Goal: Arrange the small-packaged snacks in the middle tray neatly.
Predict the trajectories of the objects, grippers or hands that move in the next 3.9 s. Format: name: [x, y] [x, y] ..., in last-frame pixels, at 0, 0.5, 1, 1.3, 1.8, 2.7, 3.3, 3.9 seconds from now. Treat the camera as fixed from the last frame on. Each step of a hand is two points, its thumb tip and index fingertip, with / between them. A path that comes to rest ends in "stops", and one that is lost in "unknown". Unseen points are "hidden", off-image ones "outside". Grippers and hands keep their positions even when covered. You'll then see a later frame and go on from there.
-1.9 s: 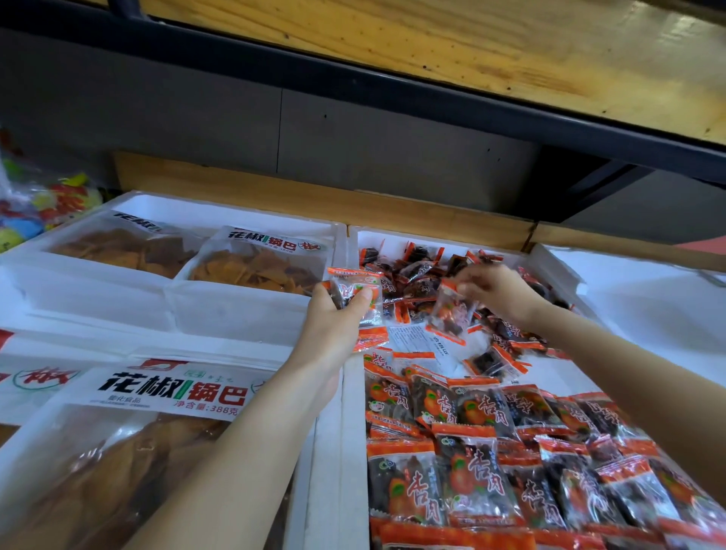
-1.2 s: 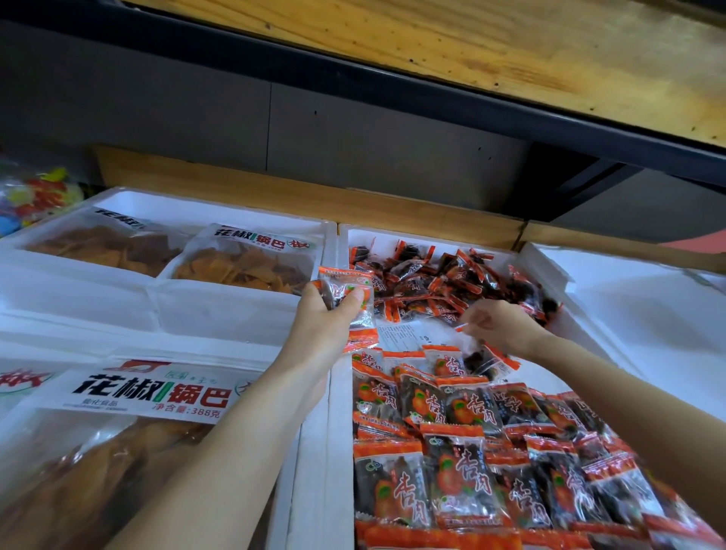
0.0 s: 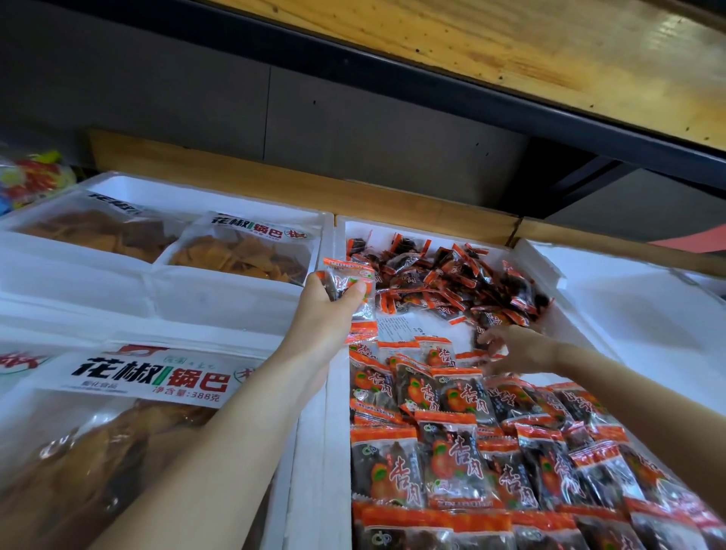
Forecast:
bunch of orange-edged snack packets: [351, 296] [353, 297] [353, 298] [358, 298] [356, 300] [364, 302] [366, 300] [380, 322]
orange-edged apricot snack packet: [482, 349] [468, 360] stops
orange-edged apricot snack packet: hidden [485, 325] [489, 322] [492, 335] [485, 337] [531, 362] [536, 369] [536, 369]
left hand: [360, 275]/[346, 272] [364, 278]/[351, 277] [362, 278]/[353, 276] [367, 277]/[359, 274] [368, 281]/[360, 278] [376, 284]/[367, 284] [379, 282]/[371, 283] [360, 278]/[383, 297]
right hand: [477, 373]/[478, 344] [480, 346]/[489, 329] [476, 346]/[500, 322] [494, 371]/[510, 331] [480, 342]/[498, 345] [535, 368]/[540, 349] [524, 321]/[526, 308] [403, 314]/[395, 298]

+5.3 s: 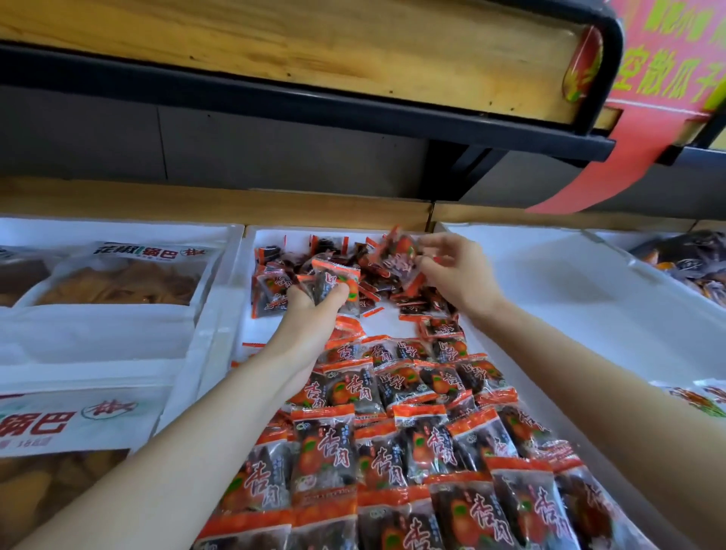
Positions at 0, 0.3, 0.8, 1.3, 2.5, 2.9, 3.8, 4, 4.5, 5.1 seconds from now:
bunch of orange-edged snack packets: [334, 295] [282, 293] [191, 284] [180, 287] [191, 309] [200, 316] [173, 312] [181, 314] [181, 313] [190, 323]
orange-edged apricot snack packet: [396, 259] [334, 283] [213, 268] [199, 269] [226, 285] [249, 286] [308, 340] [310, 345] [293, 344] [305, 353]
orange-edged apricot snack packet: hidden hidden [315, 299] [265, 346] hidden hidden [260, 353] stops
left hand: [349, 265]/[319, 267] [305, 271]/[260, 279] [215, 277]/[190, 273] [197, 275]/[177, 276] [224, 299]/[201, 288] [219, 290]/[216, 285] [197, 286]/[175, 279] [201, 286]/[181, 279] [200, 287]/[185, 278] [209, 294]/[194, 289]
right hand: [414, 258]/[411, 244] [342, 285]/[334, 282] [312, 290]/[334, 272] [262, 342]/[256, 315] [222, 265]/[221, 282] [253, 268]/[253, 279] [301, 338]/[308, 338] [300, 345]/[303, 339] [268, 354]/[264, 336] [298, 323]/[300, 305]

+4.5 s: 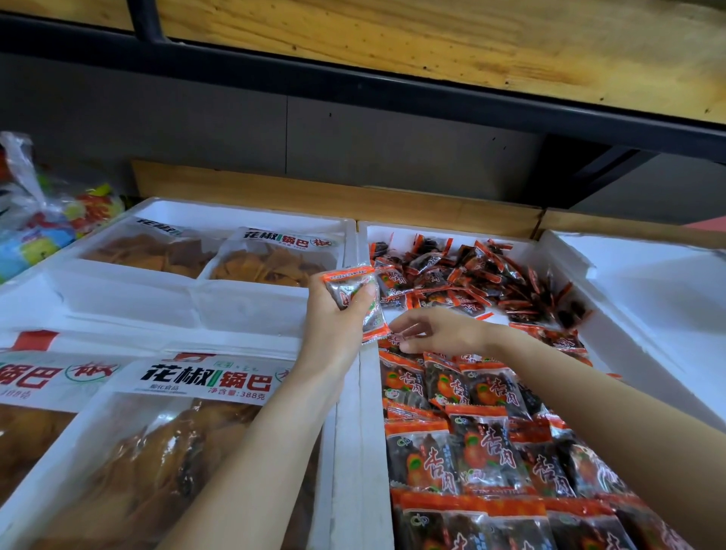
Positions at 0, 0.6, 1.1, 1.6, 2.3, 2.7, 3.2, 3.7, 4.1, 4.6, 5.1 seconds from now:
bunch of orange-edged snack packets: [355, 299] [366, 310] [418, 320] [452, 287] [420, 289] [442, 305] [513, 307] [489, 349] [494, 358] stops
orange-edged apricot snack packet: hidden hidden [433, 317] [508, 298] [468, 345] [465, 350] stops
left hand: [371, 277]/[354, 268] [379, 285]/[367, 279] [438, 269]/[424, 287] [472, 281]/[466, 265] [423, 278]/[422, 269] [447, 301]/[443, 274] [503, 287]/[491, 264] [465, 358]/[462, 328] [466, 325]/[464, 307] [439, 296]/[432, 270] [426, 252]/[421, 253]
right hand: [397, 346]/[387, 328] [430, 320]/[427, 303] [417, 336]/[431, 305] [497, 312]/[484, 290] [462, 339]/[457, 335] [467, 281]/[461, 257] [511, 292]/[528, 306] [497, 338]/[512, 342] [490, 334]/[488, 322] [469, 302]/[469, 283] [486, 273]/[484, 271]

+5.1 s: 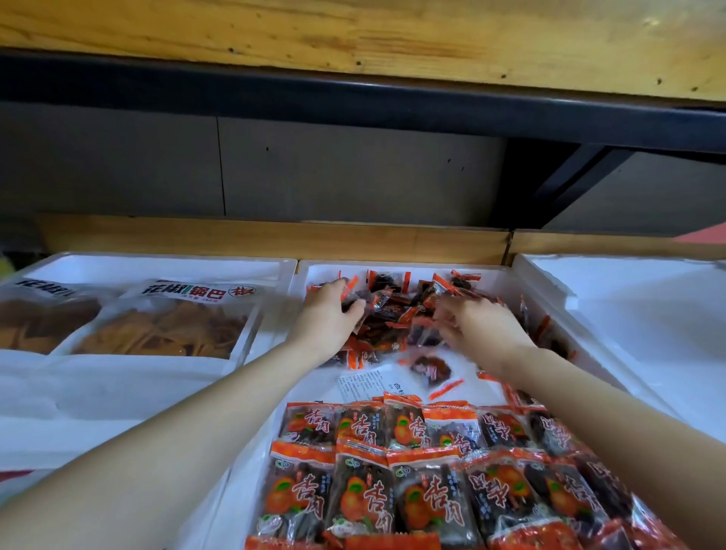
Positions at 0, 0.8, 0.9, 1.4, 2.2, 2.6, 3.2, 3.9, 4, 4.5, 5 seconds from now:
orange-edged apricot snack packet: [437, 312] [452, 314] [455, 344] [492, 330] [504, 420] stops
orange-edged apricot snack packet: [344, 295] [397, 327] [406, 337] [406, 347] [438, 361] [543, 389] [571, 379] [559, 422] stops
orange-edged apricot snack packet: hidden hidden hidden hidden hidden hidden hidden [451, 361] [477, 345] [640, 333] [640, 343]
left hand: [361, 294]/[358, 295] [438, 320]/[441, 313] [441, 341]/[439, 323] [398, 335]/[409, 323] [454, 357]/[474, 322] [549, 391]/[524, 345] [495, 380]/[492, 360] [464, 354]/[466, 328] [491, 325]/[493, 312] [541, 348]/[539, 344] [526, 388]/[514, 378]
right hand: [437, 315]/[437, 311] [460, 370]/[455, 371] [476, 361]/[471, 349] [497, 315]/[503, 323] [489, 314]/[462, 351] [538, 350]/[507, 339] [559, 351]/[559, 366] [535, 364]/[524, 341] [537, 342]/[530, 320] [635, 319]/[629, 319] [630, 327]/[633, 331]

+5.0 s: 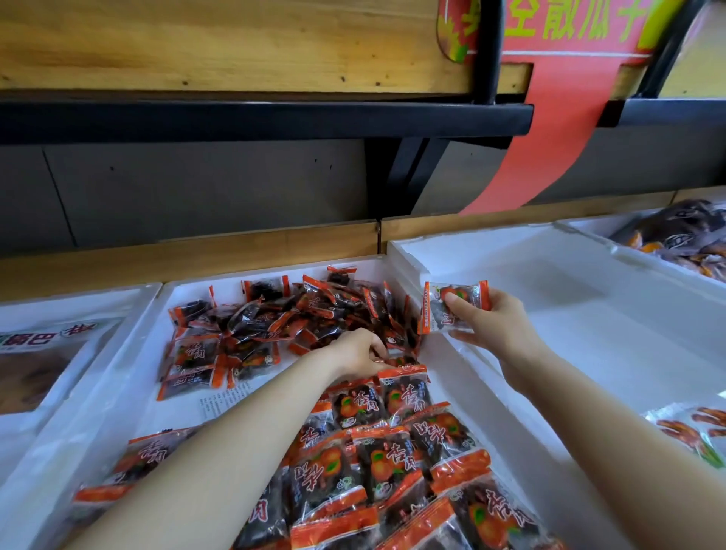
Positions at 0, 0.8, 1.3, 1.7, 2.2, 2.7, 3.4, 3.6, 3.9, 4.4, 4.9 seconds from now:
orange-edged apricot snack packet: [454, 307] [398, 335] [326, 321] [254, 310] [229, 322] [171, 364] hidden hidden hidden hidden hidden
small stack of orange-edged snack packets: [380, 357] [366, 308] [288, 302] [220, 290] [193, 302] [127, 346] [101, 400] [114, 395] [106, 397] [124, 399] [74, 411]
orange-edged apricot snack packet: hidden hidden hidden hidden [373, 309] [375, 298] [136, 397] [130, 397] [118, 398] [136, 401] [86, 412]
orange-edged apricot snack packet: hidden hidden hidden hidden hidden hidden hidden hidden hidden [343, 298] [150, 326]
left hand: [391, 366]/[385, 359] [368, 297]/[377, 310] [323, 298]/[319, 291] [250, 283]/[249, 275] [217, 298]/[218, 283] [158, 324]/[169, 312] [138, 372]/[153, 354] [134, 370]/[135, 354] [101, 363]/[129, 350] [130, 367]/[137, 371] [78, 361]/[111, 369]
right hand: [446, 295]/[447, 298] [399, 321]/[397, 315] [310, 309]/[304, 324] [385, 316]/[392, 298] [351, 328]/[374, 298] [364, 300]/[364, 296] [154, 388]/[168, 362] [282, 318]/[298, 309] [359, 350]/[386, 316] [327, 300]/[334, 308] [139, 336]/[159, 325]

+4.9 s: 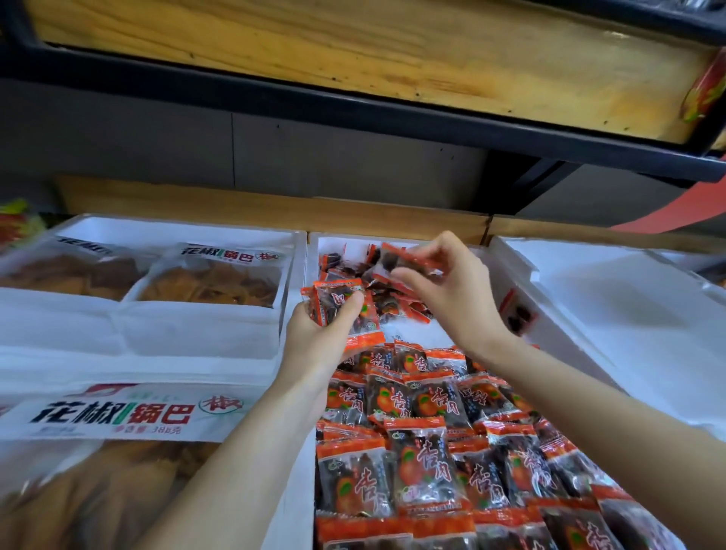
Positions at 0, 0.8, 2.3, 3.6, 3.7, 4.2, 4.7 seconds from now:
small stack of orange-edged snack packets: [343, 312] [322, 285] [326, 304] [317, 300] [317, 300] [326, 303] [335, 299]
orange-edged apricot snack packet: [404, 266] [382, 291] [357, 303] [390, 333] [388, 343] [380, 351] [380, 351]
orange-edged apricot snack packet: hidden hidden hidden [334, 301] [334, 301] [340, 306] [410, 268]
left hand: [368, 279]/[351, 290] [352, 279]/[338, 277] [355, 290]/[345, 283] [332, 290]/[320, 281] [332, 291]/[320, 280] [341, 292]/[329, 282] [346, 293]/[347, 291]
right hand: [393, 272]/[411, 267] [389, 286]/[381, 287] [337, 320]/[345, 256] [388, 310]/[392, 316] [380, 323]/[383, 327] [380, 274]/[363, 289] [416, 258]/[412, 260]

